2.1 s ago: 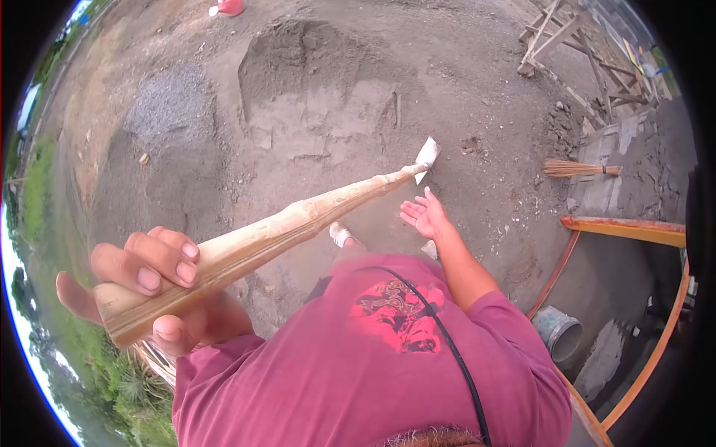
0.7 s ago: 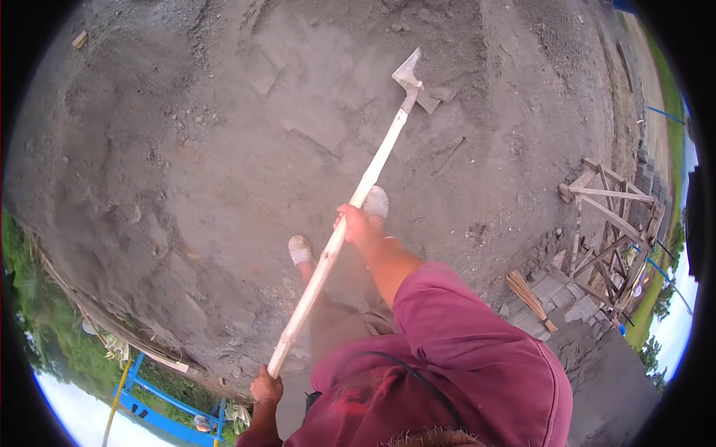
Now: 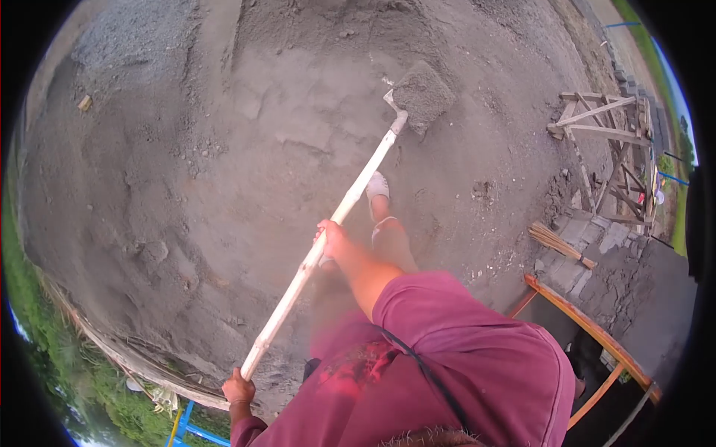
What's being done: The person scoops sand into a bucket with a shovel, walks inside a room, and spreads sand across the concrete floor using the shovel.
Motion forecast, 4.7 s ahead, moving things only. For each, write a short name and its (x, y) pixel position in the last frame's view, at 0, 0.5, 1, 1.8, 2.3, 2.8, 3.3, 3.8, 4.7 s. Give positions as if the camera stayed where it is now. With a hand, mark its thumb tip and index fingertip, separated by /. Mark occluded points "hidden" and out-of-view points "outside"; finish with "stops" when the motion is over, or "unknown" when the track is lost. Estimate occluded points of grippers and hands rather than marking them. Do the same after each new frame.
long wooden-handled shovel: (349, 201) (402, 292) (495, 336) (527, 362) (460, 310) (344, 211) (344, 134) (345, 202) (486, 338)
left hand: (248, 381)/(240, 375) (213, 368)/(212, 359) (396, 304)/(401, 298) (528, 334)/(534, 332) (292, 345)/(289, 329) (287, 417)/(273, 410) (346, 292)/(334, 287) (273, 388)/(262, 380) (359, 322)/(364, 309)
right hand: (319, 224)/(322, 227) (374, 289)/(375, 292) (486, 321)/(484, 325) (521, 360)/(519, 361) (472, 285)/(471, 291) (318, 247)/(322, 249) (337, 124)/(340, 126) (320, 229)/(322, 232) (478, 325)/(476, 328)

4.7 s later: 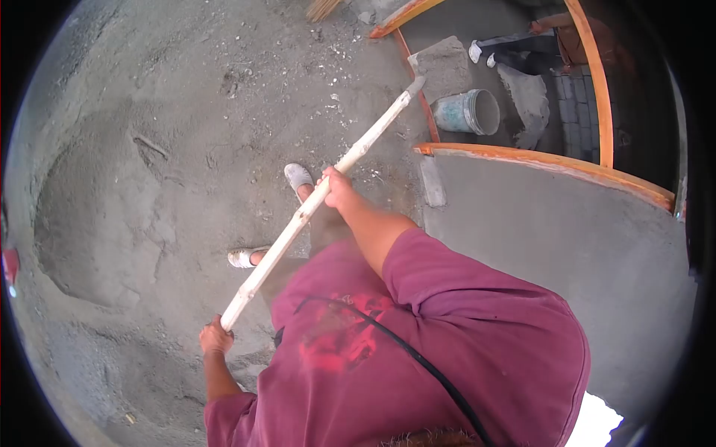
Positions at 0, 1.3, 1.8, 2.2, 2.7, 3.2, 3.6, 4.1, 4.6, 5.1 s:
long wooden-handled shovel: (345, 164) (199, 298) (157, 298) (119, 291) (180, 308) (269, 242) (368, 144) (418, 128) (282, 215) (165, 292)
left hand: (227, 332)/(220, 322) (234, 413)/(228, 407) (298, 385)/(297, 384) (208, 333)/(211, 333) (307, 410)/(299, 408) (267, 400)/(258, 394) (246, 286)/(240, 274) (314, 173)/(312, 163) (223, 354)/(214, 344) (301, 404)/(295, 400)
right hand: (323, 170)/(325, 173) (200, 252)/(205, 254) (181, 323)/(182, 321) (121, 287)/(121, 285) (193, 330)/(194, 330) (257, 260)/(260, 261) (358, 137)/(359, 140) (435, 112)/(437, 116) (291, 176)/(297, 182) (188, 317)/(191, 314)

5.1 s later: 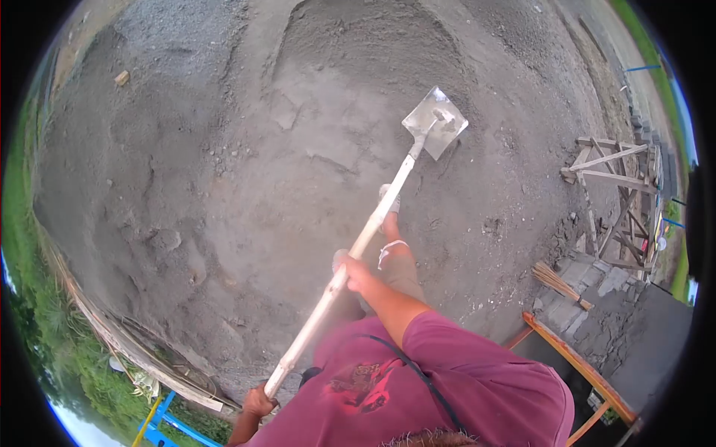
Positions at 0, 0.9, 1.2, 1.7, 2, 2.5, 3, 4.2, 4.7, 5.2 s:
long wooden-handled shovel: (369, 229) (343, 198) (354, 265) (422, 334) (471, 379) (503, 398) (493, 388) (356, 163) (353, 249) (442, 332)
left hand: (276, 401)/(267, 388) (291, 366)/(283, 355) (219, 387)/(214, 375) (266, 338)/(270, 324) (397, 367)/(400, 355) (490, 374)/(492, 373) (395, 357)/(403, 349) (325, 305)/(314, 294) (229, 381)/(221, 369) (306, 347)/(307, 335)
right hand: (338, 257)/(340, 258) (324, 219)/(327, 221) (317, 281)/(317, 283) (403, 323)/(401, 324) (464, 365)/(463, 367) (503, 392)/(500, 393) (497, 380)/(492, 382) (356, 150)/(358, 152) (321, 261)/(322, 263) (427, 320)/(424, 320)

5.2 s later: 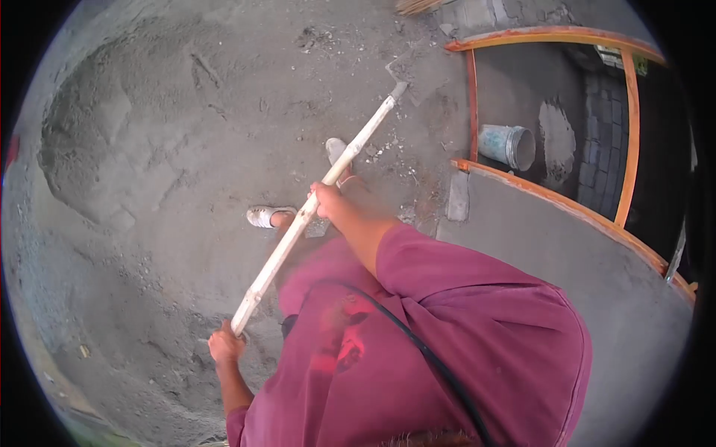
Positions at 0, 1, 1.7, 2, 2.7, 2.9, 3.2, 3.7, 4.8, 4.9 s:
long wooden-handled shovel: (331, 179) (495, 166) (245, 233) (166, 237) (113, 220) (136, 232) (194, 237) (330, 174) (473, 168) (464, 166)
left hand: (239, 336)/(230, 329) (456, 181)/(453, 192) (237, 378)/(231, 362) (293, 379)/(285, 374) (211, 284)/(208, 287) (255, 330)/(250, 331) (285, 384)/(279, 383) (234, 326)/(228, 320) (388, 201)/(394, 198) (336, 212)/(345, 203)
right hand: (311, 186)/(313, 188) (494, 162)/(495, 165) (249, 199)/(255, 200) (186, 262)/(190, 260) (121, 222)/(121, 221) (152, 247)/(153, 246) (203, 273)/(205, 272) (307, 180)/(310, 182) (480, 162)/(483, 171) (463, 160)/(467, 170)

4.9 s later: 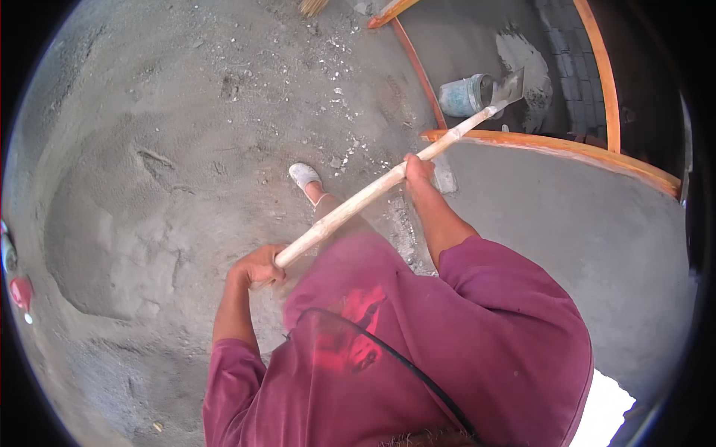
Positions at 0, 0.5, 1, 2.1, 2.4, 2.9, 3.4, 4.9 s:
long wooden-handled shovel: (403, 171) (219, 317) (177, 328) (221, 312) (270, 259) (412, 161) (439, 139) (641, 251)
left hand: (283, 279)/(292, 264) (251, 411)/(247, 405) (323, 392)/(322, 396) (290, 416)/(287, 416) (257, 390)/(254, 389) (290, 266)/(285, 256) (340, 214)/(346, 210) unknown
right hand: (408, 157)/(419, 162) (217, 282)/(221, 284) (209, 351)/(210, 349) (228, 330)/(230, 331) (260, 270)/(263, 270) (399, 154)/(401, 156) (437, 136)/(450, 145) (421, 311)/(416, 302)

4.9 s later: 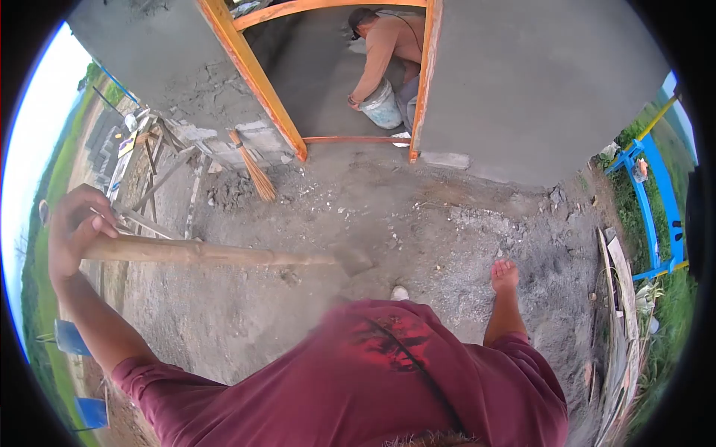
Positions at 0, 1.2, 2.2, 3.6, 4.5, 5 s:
long wooden-handled shovel: (241, 257) (158, 262) (264, 353) (276, 368) (297, 351) (273, 345)
left hand: (99, 218)/(104, 206) (133, 167)/(136, 166) (291, 287)/(272, 262) (321, 329)/(294, 303) (367, 273)/(346, 252) (283, 263)/(279, 256)
right hand: (512, 260)/(505, 258) (409, 385)/(413, 382) (433, 400)/(433, 404) (434, 397)/(434, 402) (434, 405)/(432, 408) (434, 403)/(434, 408)

